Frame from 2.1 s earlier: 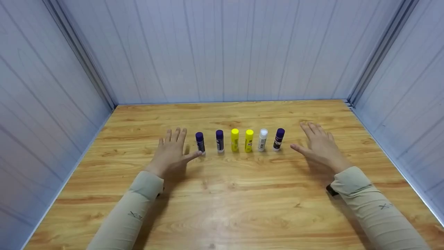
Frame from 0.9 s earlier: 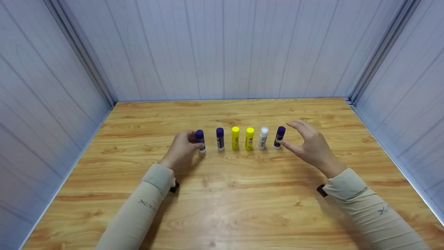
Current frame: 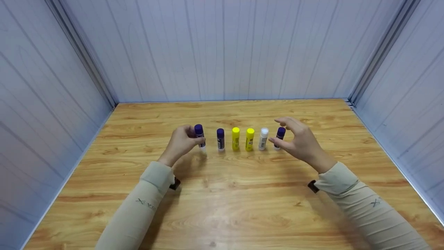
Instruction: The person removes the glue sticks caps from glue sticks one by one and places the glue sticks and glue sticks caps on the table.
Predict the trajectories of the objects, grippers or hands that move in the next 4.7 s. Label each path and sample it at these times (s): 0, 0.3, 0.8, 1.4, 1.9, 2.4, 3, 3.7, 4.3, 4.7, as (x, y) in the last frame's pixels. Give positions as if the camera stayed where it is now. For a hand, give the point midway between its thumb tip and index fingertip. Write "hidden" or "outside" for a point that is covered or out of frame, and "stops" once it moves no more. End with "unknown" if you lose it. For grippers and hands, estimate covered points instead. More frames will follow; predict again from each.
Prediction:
dark blue glue stick: (201, 140) (205, 136) (221, 137) (238, 146) (238, 146) (240, 145) (240, 144) (232, 144) (227, 144) (225, 147)
dark blue glue stick cap: (198, 128) (205, 124) (226, 128) (245, 139) (247, 139) (249, 137) (250, 138) (263, 130) (255, 149) (252, 167)
left hand: (200, 137) (205, 133) (224, 138) (240, 148) (242, 148) (244, 145) (245, 146) (235, 147) (230, 145) (228, 146)
right hand: (270, 129) (263, 126) (253, 128) (245, 135) (245, 137) (245, 136) (247, 136) (261, 130) (252, 149) (248, 166)

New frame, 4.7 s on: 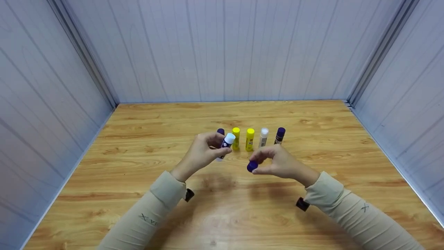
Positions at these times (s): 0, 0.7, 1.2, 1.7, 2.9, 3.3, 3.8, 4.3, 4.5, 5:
dark blue glue stick: (225, 147) (224, 150) (225, 153) (225, 155) (227, 167) (228, 174) (228, 180) (227, 183) stops
dark blue glue stick cap: (253, 166) (251, 186) (252, 192) stops
left hand: (229, 146) (228, 149) (228, 152) (228, 154) (229, 168) (229, 174) (228, 180) (228, 184) stops
right hand: (248, 166) (248, 186) (250, 193) (250, 194) (251, 184) (252, 178) (256, 168) (259, 163) (261, 160) (266, 151)

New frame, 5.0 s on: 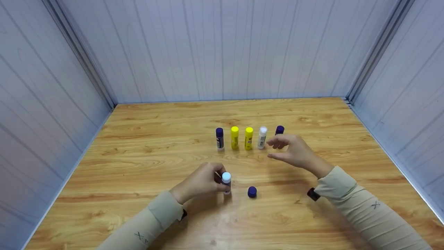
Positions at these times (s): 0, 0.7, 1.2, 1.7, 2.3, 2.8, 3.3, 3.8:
dark blue glue stick with red logo: (278, 139) (278, 139) (278, 139) (278, 139) (278, 139) (279, 137) (281, 122) (270, 114)
dark blue glue stick cap: (280, 129) (280, 129) (280, 129) (280, 129) (280, 129) (282, 128) (286, 115) (280, 111)
left hand: (227, 185) (227, 185) (227, 185) (227, 185) (227, 184) (229, 179) (226, 153) (225, 137)
right hand: (264, 149) (278, 131) (280, 129) (278, 130) (275, 132) (276, 131) (279, 118) (271, 112)

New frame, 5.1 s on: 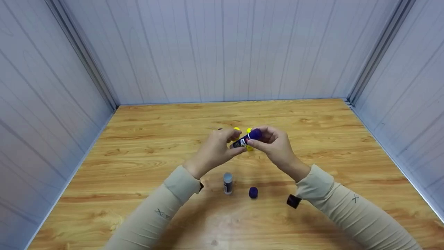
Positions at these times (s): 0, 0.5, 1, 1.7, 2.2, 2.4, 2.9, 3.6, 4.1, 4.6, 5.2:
dark blue glue stick with red logo: (243, 141) (243, 140) (242, 140) (242, 142) (231, 139) (231, 139) (229, 137) (225, 134) (223, 136) (223, 139) (223, 142)
dark blue glue stick cap: (255, 134) (255, 133) (253, 134) (254, 136) (268, 126) (268, 126) (266, 128) (257, 137) (252, 153) (252, 167) (253, 177)
left hand: (243, 141) (245, 142) (242, 142) (241, 144) (230, 142) (229, 142) (228, 141) (225, 137) (224, 139) (224, 142) (224, 145)
right hand: (247, 136) (247, 135) (249, 133) (250, 135) (263, 125) (265, 125) (262, 127) (253, 137) (248, 152) (247, 167) (249, 178)

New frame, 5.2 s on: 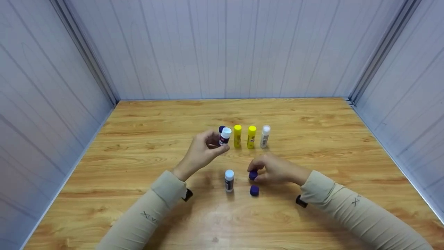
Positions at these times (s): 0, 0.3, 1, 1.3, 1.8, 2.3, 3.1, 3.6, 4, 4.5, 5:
dark blue glue stick with red logo: (224, 140) (224, 140) (224, 144) (225, 150) (228, 159) (228, 164) stops
left hand: (225, 143) (225, 144) (225, 146) (227, 152) (228, 162) (228, 164) (227, 168) stops
right hand: (249, 176) (250, 178) (251, 179) (251, 179) (251, 180) (251, 180) (251, 179) (251, 180) (250, 176) (254, 160) (261, 139)

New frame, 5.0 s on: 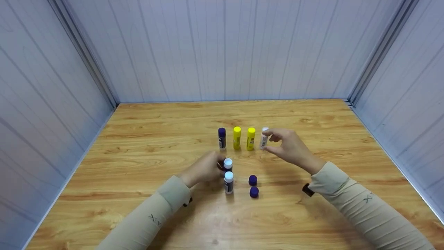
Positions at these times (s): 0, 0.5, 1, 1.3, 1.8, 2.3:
right hand: (260, 141) (266, 132) (265, 132) (261, 131) (261, 133) (264, 130)

